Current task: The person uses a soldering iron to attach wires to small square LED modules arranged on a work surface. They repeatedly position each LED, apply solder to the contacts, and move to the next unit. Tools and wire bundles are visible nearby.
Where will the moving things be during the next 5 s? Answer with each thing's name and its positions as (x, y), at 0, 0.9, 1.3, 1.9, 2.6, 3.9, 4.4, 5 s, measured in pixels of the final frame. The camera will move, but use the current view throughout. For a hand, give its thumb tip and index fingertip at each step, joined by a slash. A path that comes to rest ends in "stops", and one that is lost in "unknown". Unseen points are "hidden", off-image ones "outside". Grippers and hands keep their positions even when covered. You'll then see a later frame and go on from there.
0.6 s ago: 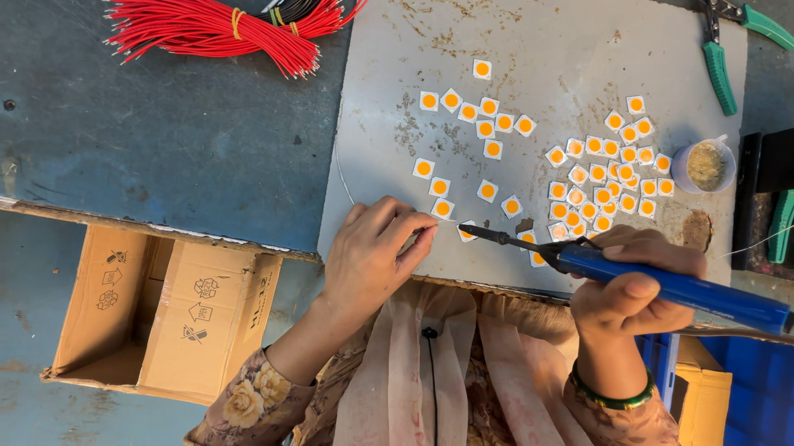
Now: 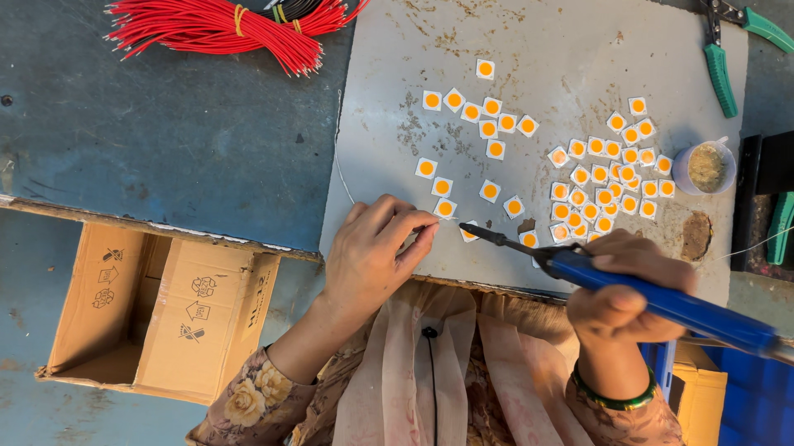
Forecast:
blue soldering iron: (620, 286) (654, 294) (666, 279) (654, 223) (645, 218) (647, 222) (667, 241) (662, 257)
thin silver solder wire: (350, 196) (371, 196) (374, 182) (380, 159) (378, 157) (373, 157) (385, 159) (389, 162)
left hand: (430, 228)/(429, 218) (457, 241)/(454, 235) (461, 226)/(457, 219) (468, 185)/(461, 181) (468, 184)/(462, 178) (465, 183)/(459, 178) (475, 197)/(465, 194) (476, 206)/(465, 202)
right hand: (631, 303)/(636, 261) (685, 314)/(674, 280) (712, 296)/(697, 264) (689, 231)/(675, 204) (663, 224)/(656, 199) (667, 223)/(663, 202) (731, 252)/(710, 229) (699, 271)/(686, 243)

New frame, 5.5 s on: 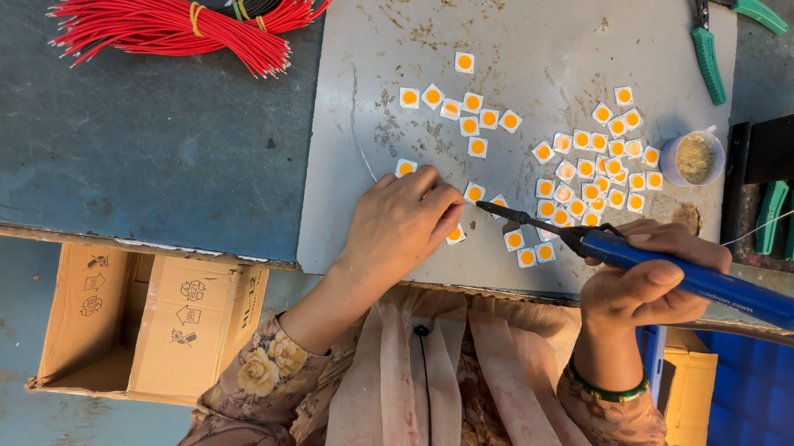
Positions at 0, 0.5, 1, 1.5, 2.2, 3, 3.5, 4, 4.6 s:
blue soldering iron: (639, 259) (643, 260) (652, 261) (680, 270) (677, 279) (604, 255) (602, 255) (611, 254) (619, 253)
thin silver solder wire: (367, 167) (368, 168) (422, 198) (409, 201) (317, 176) stops
square white LED module with orange center: (454, 233) (454, 233) (454, 233) (484, 213) stops
left hand: (459, 210)/(447, 205) (458, 203)/(449, 203) (446, 196)/(437, 190) (482, 246)/(478, 235) (420, 210)/(413, 201) stops
right hand: (665, 270)/(659, 241) (681, 273)/(669, 242) (701, 276)/(680, 249) (756, 296)/(720, 268) (756, 303)/(721, 277) (622, 270)/(616, 234) (614, 268)/(614, 232) (630, 269)/(627, 234) (654, 268)/(645, 230)

